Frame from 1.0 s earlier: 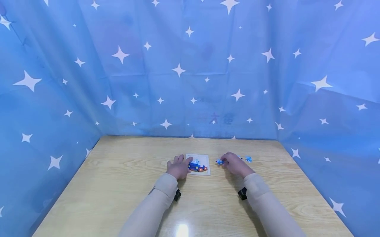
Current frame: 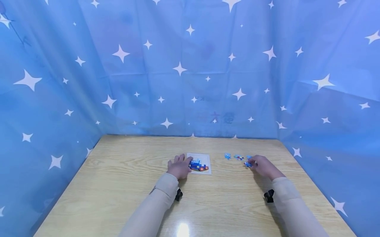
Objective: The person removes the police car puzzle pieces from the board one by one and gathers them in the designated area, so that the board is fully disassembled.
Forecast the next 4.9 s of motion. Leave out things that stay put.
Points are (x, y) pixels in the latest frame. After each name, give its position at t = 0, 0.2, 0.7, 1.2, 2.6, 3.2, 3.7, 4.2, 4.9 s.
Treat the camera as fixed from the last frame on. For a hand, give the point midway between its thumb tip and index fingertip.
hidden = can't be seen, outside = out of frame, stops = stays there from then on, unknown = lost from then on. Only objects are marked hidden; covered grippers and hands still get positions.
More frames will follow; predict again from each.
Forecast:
blue and white puzzle piece with car windshield: (198, 164) (198, 164) (198, 164) (198, 164) (198, 164) (198, 164) (198, 163) (199, 163) (219, 160)
right hand: (255, 166) (256, 167) (258, 167) (259, 167) (202, 162) (202, 162) (202, 163) (203, 162) (223, 158)

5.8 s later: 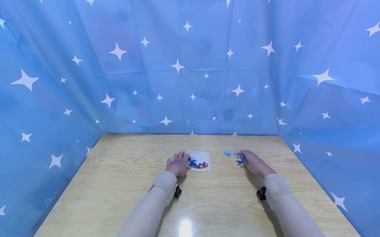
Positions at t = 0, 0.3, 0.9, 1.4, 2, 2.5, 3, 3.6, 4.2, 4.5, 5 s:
blue puzzle piece with car rear window: (192, 161) (192, 161) (192, 161) (192, 161) (192, 161) (191, 161) (195, 159) (209, 157) (223, 158) (227, 161) (229, 162)
right hand: (246, 159) (247, 161) (233, 156) (203, 160) (198, 161) (197, 160) (201, 160) (215, 158) (229, 159) (233, 162) (235, 162)

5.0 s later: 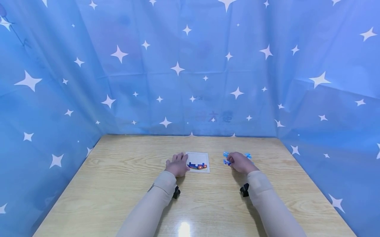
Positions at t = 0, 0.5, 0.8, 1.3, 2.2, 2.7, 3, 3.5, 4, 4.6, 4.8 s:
puzzle piece with red and yellow headlights: (203, 167) (203, 167) (203, 167) (204, 166) (205, 166) (204, 166) (204, 165) (205, 165) (222, 160) (246, 166) (250, 168)
right hand: (234, 163) (224, 160) (211, 169) (210, 169) (210, 169) (209, 169) (209, 168) (210, 168) (227, 163) (251, 169) (255, 171)

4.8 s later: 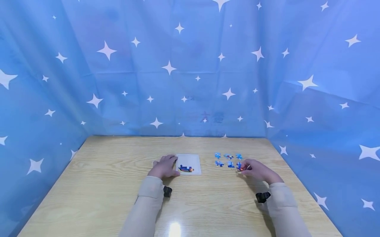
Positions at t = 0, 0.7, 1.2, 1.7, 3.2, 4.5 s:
dark blue puzzle piece with car front wheel: (189, 169) (189, 169) (189, 169) (189, 169) (188, 170) (226, 169)
right hand: (246, 172) (250, 175) (235, 164) (196, 169) (194, 171) (233, 171)

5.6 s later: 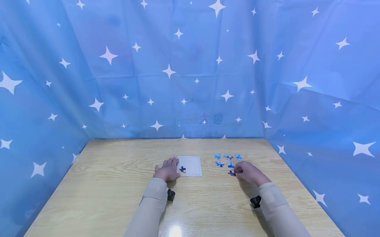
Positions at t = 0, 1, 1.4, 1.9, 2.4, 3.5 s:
dark blue puzzle piece with car rear wheel: (183, 169) (183, 169) (183, 169) (183, 168) (188, 166) (222, 171)
right hand: (240, 175) (212, 169) (190, 172) (188, 172) (194, 168) (227, 174)

